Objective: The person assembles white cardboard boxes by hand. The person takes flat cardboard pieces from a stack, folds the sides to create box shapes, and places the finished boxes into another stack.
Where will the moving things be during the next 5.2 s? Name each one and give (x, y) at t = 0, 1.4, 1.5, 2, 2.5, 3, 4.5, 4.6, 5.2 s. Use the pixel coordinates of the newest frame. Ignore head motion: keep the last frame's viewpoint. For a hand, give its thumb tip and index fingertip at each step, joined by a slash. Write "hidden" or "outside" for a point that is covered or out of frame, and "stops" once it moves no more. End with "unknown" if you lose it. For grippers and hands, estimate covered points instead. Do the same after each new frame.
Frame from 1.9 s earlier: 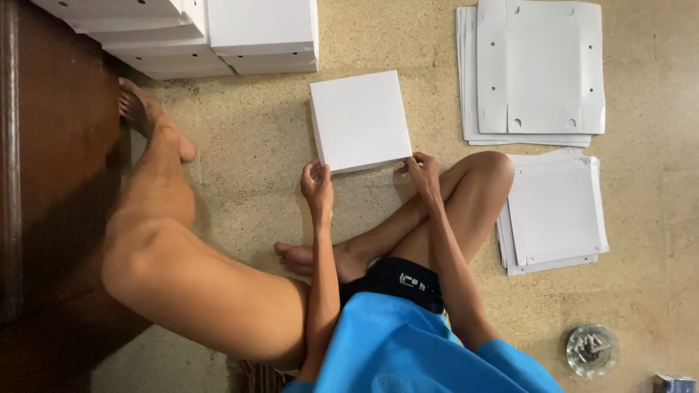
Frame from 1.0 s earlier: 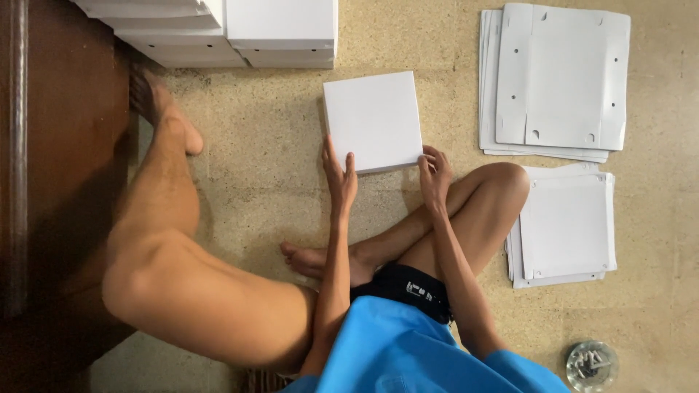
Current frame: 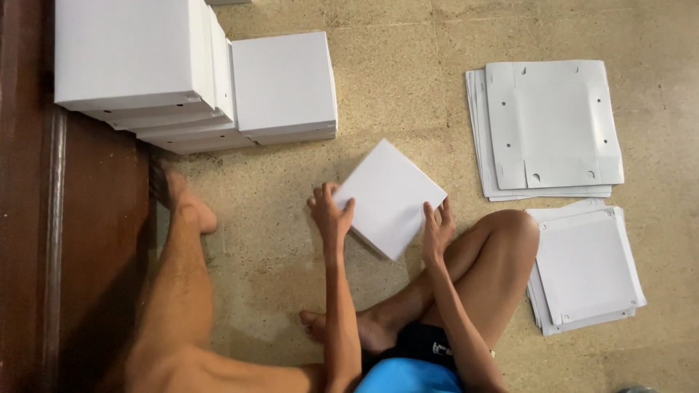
closed white cardboard box: (389, 199) (387, 217) (387, 218) (387, 220) (387, 222) (386, 224) (409, 147) (394, 129) (335, 102)
left hand: (353, 202)/(336, 190) (354, 179)/(350, 172) (353, 181)/(350, 174) (351, 183)/(349, 178) (351, 184)/(350, 178) (345, 192)/(318, 179) (331, 204)/(305, 170) (350, 203)/(319, 166) (288, 148)/(268, 131)
right hand: (423, 201)/(446, 193) (423, 191)/(427, 179) (426, 190)/(426, 180) (428, 181)/(426, 179) (421, 208)/(429, 185) (424, 217)/(443, 193) (426, 195)/(428, 180) (414, 185)/(418, 175) (381, 142)/(383, 125)

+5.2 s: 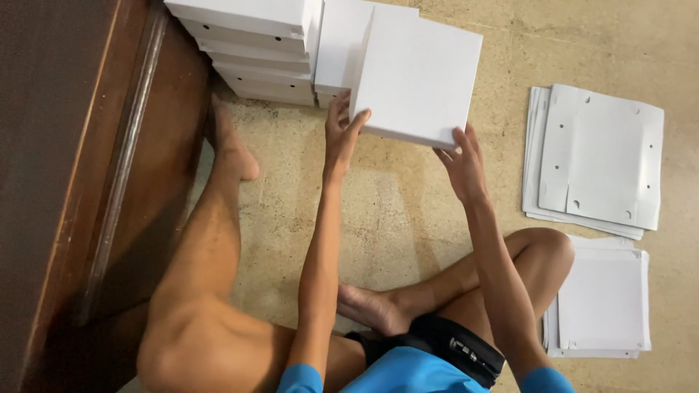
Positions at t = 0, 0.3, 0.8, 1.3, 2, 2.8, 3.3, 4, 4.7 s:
closed white cardboard box: (417, 80) (387, 38) (370, 28) stops
foldable white cardboard box blank: (601, 156) (601, 156) (601, 156) (601, 156) (601, 156) (601, 156) (601, 156) (604, 155) (628, 155)
left hand: (371, 109)/(350, 90) (357, 66)/(324, 68) (340, 54)/(318, 63) (346, 92)/(328, 96) (405, 177)/(401, 172) (489, 170)/(484, 157) (543, 213)/(562, 175) (547, 214)/(561, 175) (559, 216)/(568, 174)
right hand: (457, 128)/(459, 113) (433, 67)/(434, 64) (417, 50)/(415, 50) (451, 77)/(444, 67) (448, 192)/(446, 191) (540, 184)/(540, 174) (622, 202)/(663, 215) (638, 207)/(684, 209) outside

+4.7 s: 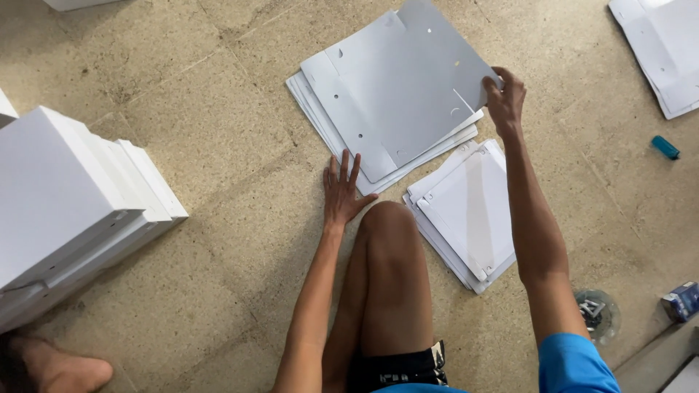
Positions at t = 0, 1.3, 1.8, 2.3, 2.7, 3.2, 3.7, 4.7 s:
foldable white cardboard box blank: (399, 90) (252, 300) (245, 284) (253, 297) (250, 306) (256, 298) (260, 287) (236, 285)
left hand: (381, 197)/(358, 155) (98, 376)/(132, 362) outside/(149, 377) (211, 358)/(160, 371) (213, 339)/(151, 354) (226, 337)/(192, 345) (212, 356)/(181, 340) (263, 364)/(212, 341)
right hand: (487, 79)/(485, 71) (257, 321)/(245, 301) (300, 251)/(312, 224) (317, 295)/(342, 248) (304, 327)/(308, 290) (308, 321)/(309, 300) (309, 304)/(322, 286) (305, 294)/(306, 269)

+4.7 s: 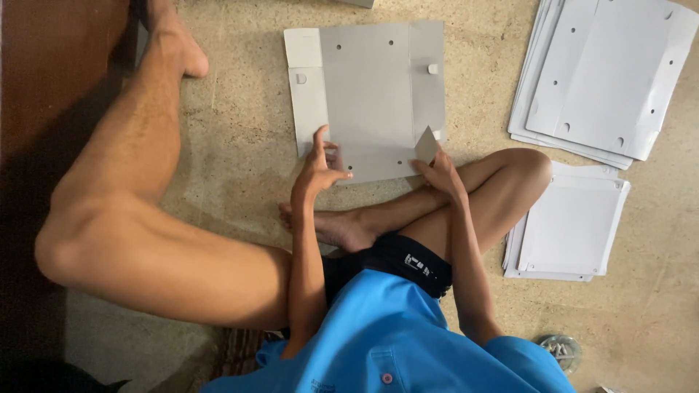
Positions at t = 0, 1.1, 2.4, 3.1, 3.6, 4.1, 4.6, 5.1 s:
foldable white cardboard box blank: (367, 104) (377, 93) (403, 104) (396, 105) (401, 99) (400, 95) (403, 103) (409, 100)
left hand: (350, 178)/(324, 126) (339, 136)/(304, 121) (342, 134)/(338, 124) (344, 119)/(333, 113) (343, 121)/(333, 123) (213, 53)/(199, 28) (345, 123)/(338, 128) (350, 138)/(342, 125)
right hand: (414, 160)/(423, 144) (424, 146)/(425, 138) (413, 154)/(424, 148) (408, 151)/(416, 142) (414, 151)/(423, 144) (425, 143)/(439, 135) (338, 168)/(352, 144) (360, 148)/(359, 138)

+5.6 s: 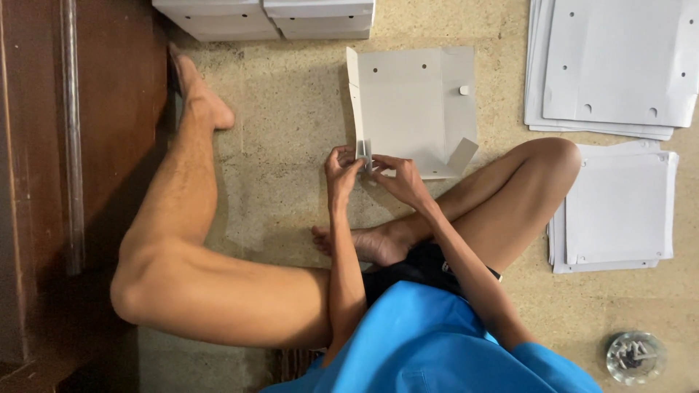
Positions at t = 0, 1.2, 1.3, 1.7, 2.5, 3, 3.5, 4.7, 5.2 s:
foldable white cardboard box blank: (413, 114) (412, 115) (414, 115) (414, 113) (412, 116) (403, 118) (388, 118) (384, 122) (387, 125)
left hand: (366, 160)/(354, 148) (370, 157)/(359, 155) (372, 160)/(359, 157) (371, 161)/(361, 159) (405, 150)/(382, 131) (434, 169)/(435, 142) (422, 160)/(418, 151) (417, 168)/(420, 156) (425, 170)/(422, 161)
right hand: (372, 174)/(373, 158) (374, 168)/(368, 157) (374, 164)/(368, 159) (375, 161)/(371, 163) (481, 127)/(482, 122) (457, 157)/(463, 143) (433, 157)/(438, 141) (428, 165)/(431, 154) (431, 165)/(430, 159)

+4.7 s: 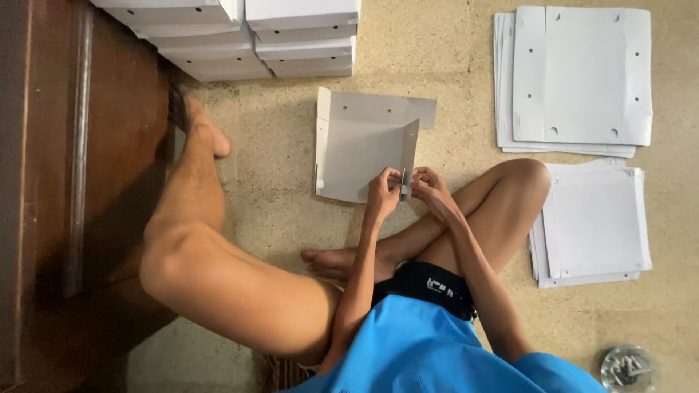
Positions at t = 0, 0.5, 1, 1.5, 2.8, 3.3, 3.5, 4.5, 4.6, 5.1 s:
foldable white cardboard box blank: (366, 147) (369, 150) (375, 152) (364, 160) (370, 173) (388, 156) (387, 148) (396, 149) stops
left hand: (399, 189)/(401, 178) (408, 191)/(405, 183) (383, 216)/(383, 190) (401, 203)/(407, 197) (388, 220)/(387, 213) (377, 198)/(372, 180) (361, 183)/(353, 172) (360, 178)/(352, 179) (360, 177)/(353, 179) (353, 186)/(348, 179)
right hand: (409, 185)/(412, 176) (411, 185)/(410, 180) (442, 159)/(469, 147) (435, 170)/(436, 164) (433, 168)/(434, 164) (444, 168)/(447, 166) (439, 162)/(446, 159) (364, 200)/(363, 184) (365, 197)/(363, 182) (370, 195)/(363, 178)

